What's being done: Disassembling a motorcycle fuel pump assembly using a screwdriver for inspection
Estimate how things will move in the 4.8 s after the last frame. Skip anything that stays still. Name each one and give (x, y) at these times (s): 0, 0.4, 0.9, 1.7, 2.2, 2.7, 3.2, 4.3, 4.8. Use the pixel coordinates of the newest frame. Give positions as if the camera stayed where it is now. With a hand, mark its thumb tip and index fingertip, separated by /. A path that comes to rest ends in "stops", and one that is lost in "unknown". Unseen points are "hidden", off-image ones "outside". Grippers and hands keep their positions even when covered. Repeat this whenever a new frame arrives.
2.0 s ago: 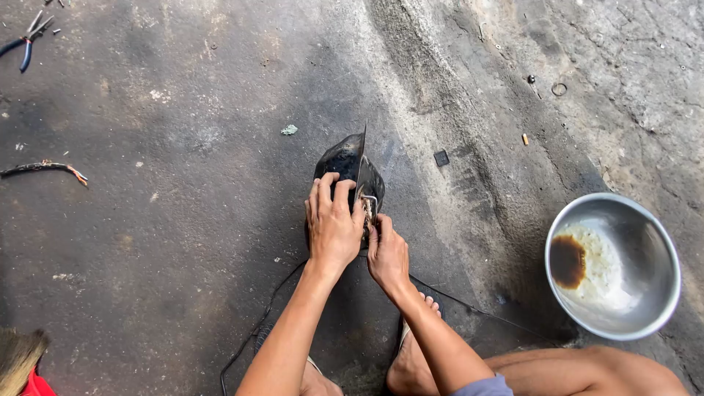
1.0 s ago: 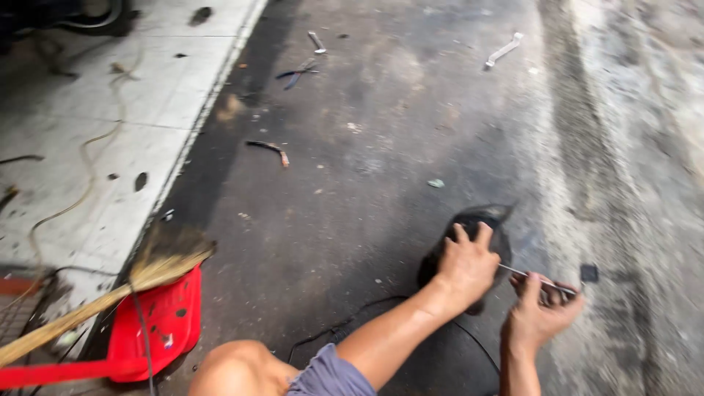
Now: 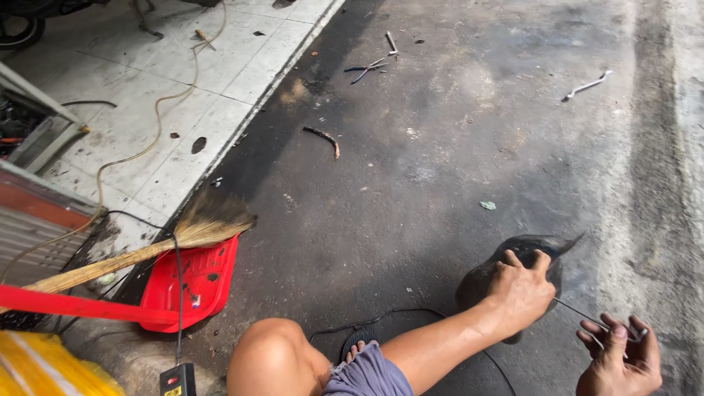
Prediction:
long L-shaped metal hex key: (591, 319) (591, 323) (584, 310) (584, 310) (587, 307) (581, 315) (583, 308) (569, 322) (561, 317)
left hand: (534, 290)/(529, 278) (542, 285)/(533, 278) (543, 285)/(539, 280) (546, 288)/(541, 286) (541, 285)/(537, 282) (535, 289)/(530, 282) (539, 282)/(532, 277) (530, 289)/(525, 281) (529, 290)/(520, 290)
right hand: (623, 326)/(630, 319) (621, 342)/(616, 318) (589, 311)/(608, 326) (614, 313)/(613, 320) (594, 313)/(599, 315) (594, 322)/(591, 342) (604, 326)/(606, 327) (572, 340)/(588, 349) (568, 327)/(563, 344)

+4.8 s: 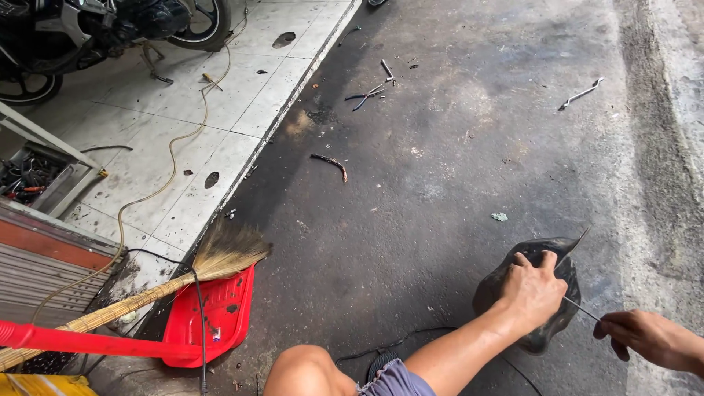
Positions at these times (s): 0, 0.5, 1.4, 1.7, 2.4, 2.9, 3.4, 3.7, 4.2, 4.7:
black motorcycle fuel tank: (529, 290) (529, 287) (544, 283) (541, 294) (549, 299) (572, 293) (581, 297) (580, 295) (576, 289) (577, 280)
long L-shaped metal hex key: (594, 317) (596, 320) (614, 308) (618, 326) (606, 307) (626, 310) (625, 312) (625, 313) outside (644, 345)
left hand: (551, 289)/(542, 290) (555, 288)/(548, 284) (556, 278)/(556, 280) (559, 305)/(559, 303) (552, 298)/(565, 290) (575, 288)/(582, 293) (585, 289)/(590, 291) (583, 287)/(586, 290) (598, 284)/(591, 281) (596, 273)/(596, 274)
right hand: (602, 327)/(601, 346) (604, 341)/(620, 350) (632, 306)/(635, 342) (639, 348)/(658, 365) (620, 317)/(626, 327) (673, 311)/(668, 326) (668, 319)/(664, 331) (655, 331)/(655, 324) (624, 294)/(621, 290) (650, 349)/(631, 344)

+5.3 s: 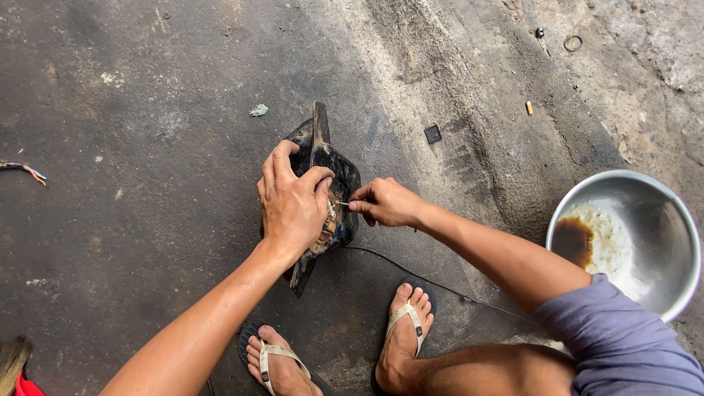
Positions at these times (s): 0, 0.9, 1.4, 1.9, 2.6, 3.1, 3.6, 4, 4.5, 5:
black motorcycle fuel tank: (315, 196) (307, 205) (311, 198) (302, 197) (298, 192) (294, 196) (290, 199) (293, 197) (297, 199) (298, 200)
long L-shaped metal hex key: (355, 206) (351, 229) (361, 228) (365, 201) (365, 213) (345, 217) (344, 218) (349, 217) (358, 227) (373, 231)
left hand: (324, 181)/(328, 180) (327, 183)/(337, 174) (325, 179)/(336, 173) (304, 179)/(318, 166) (314, 161)/(327, 143) (303, 175)/(317, 161) (306, 180)/(317, 168) (308, 180)/(321, 170) (333, 219)/(330, 214) (343, 221)/(339, 216)
right hand: (349, 206)/(360, 220) (353, 234)/(367, 252) (366, 239)/(365, 240) (378, 192)/(393, 195) (367, 224)/(363, 222) (345, 221)/(341, 220) (347, 224)/(343, 225) (352, 223)/(349, 225) (354, 231)/(350, 236) (374, 236)/(381, 249)

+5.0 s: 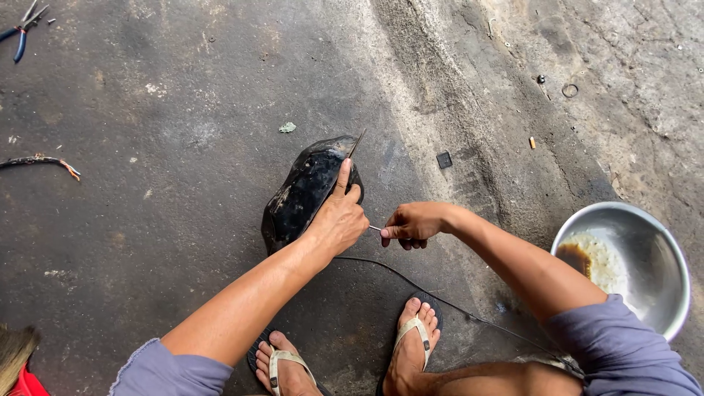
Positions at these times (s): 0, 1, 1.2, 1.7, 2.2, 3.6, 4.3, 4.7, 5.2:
long L-shaped metal hex key: (382, 230) (389, 234) (390, 236) (389, 238) (388, 237) (393, 247) (399, 243) (390, 246) (402, 237)
left hand: (354, 217)/(349, 213) (360, 216)/(355, 212) (360, 216)/(355, 212) (361, 217)/(356, 212) (361, 217)/(356, 214) (361, 217)/(356, 208) (361, 216)/(356, 207) (362, 217)/(357, 208) (366, 218)/(364, 209)
right hand: (382, 234)/(388, 247) (404, 243)/(407, 248) (413, 248)/(406, 249) (394, 248)/(396, 254) (386, 247)/(392, 247) (384, 243)/(384, 240) (384, 242)/(382, 243) (378, 255)/(385, 241) (400, 246)/(402, 238)

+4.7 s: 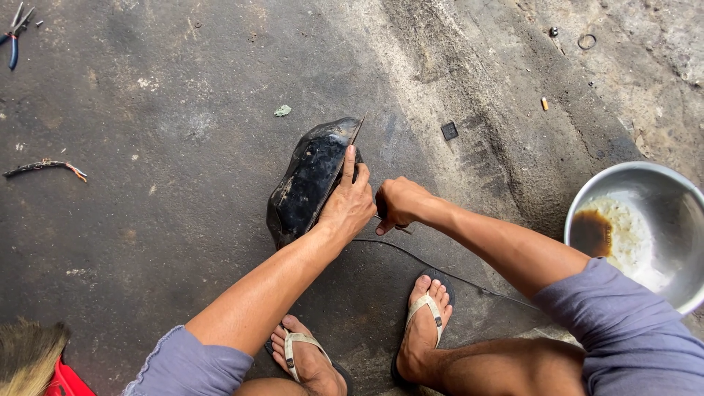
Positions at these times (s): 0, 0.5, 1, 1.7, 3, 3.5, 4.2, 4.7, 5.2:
black motorcycle fuel tank: (316, 181) (315, 181) (329, 156) (338, 153) (333, 151) (329, 148) (338, 147) stops
long L-shaped metal hex key: (393, 225) (404, 215) (426, 185) (365, 218) (377, 211) (369, 212) (370, 212) (367, 208) (368, 204)
left hand: (361, 198)/(356, 189) (365, 199)/(362, 189) (345, 209)/(366, 172) (326, 197)/(346, 161) (331, 176)/(331, 178) (326, 175)/(325, 177) (332, 174)/(331, 174) (330, 177)/(332, 176) (328, 179)/(330, 178)
right hand: (380, 236)/(387, 221) (402, 225)/(404, 217) (434, 183)/(440, 191) (376, 231)/(369, 223) (387, 216)/(385, 237) (379, 212)/(366, 232) (377, 226)/(380, 235) (368, 210)/(367, 226) (368, 218)/(369, 215)

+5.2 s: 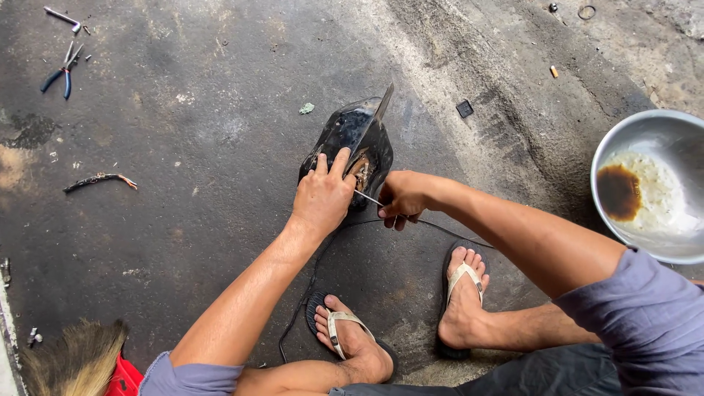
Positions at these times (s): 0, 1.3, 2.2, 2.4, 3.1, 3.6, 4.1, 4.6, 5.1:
long L-shaped metal hex key: (381, 205) (386, 205) (388, 208) (392, 204) (381, 204) (418, 257) (369, 232) (360, 218) (365, 214)
left hand: (340, 184)/(341, 183) (345, 186)/(347, 186) (346, 186)/(347, 185) (347, 188)/(348, 185) (372, 197)/(371, 196) (352, 188)/(362, 179) (328, 190)/(354, 158) (332, 185)/(348, 159) (339, 181)/(348, 161)
right hand: (382, 217)/(384, 216) (391, 218)/(388, 208) (387, 213)/(387, 214) (383, 219)/(388, 203) (381, 206)/(378, 206) (414, 235)/(408, 237) (374, 238)/(369, 238) (363, 222)/(358, 225) (374, 225)/(376, 223)

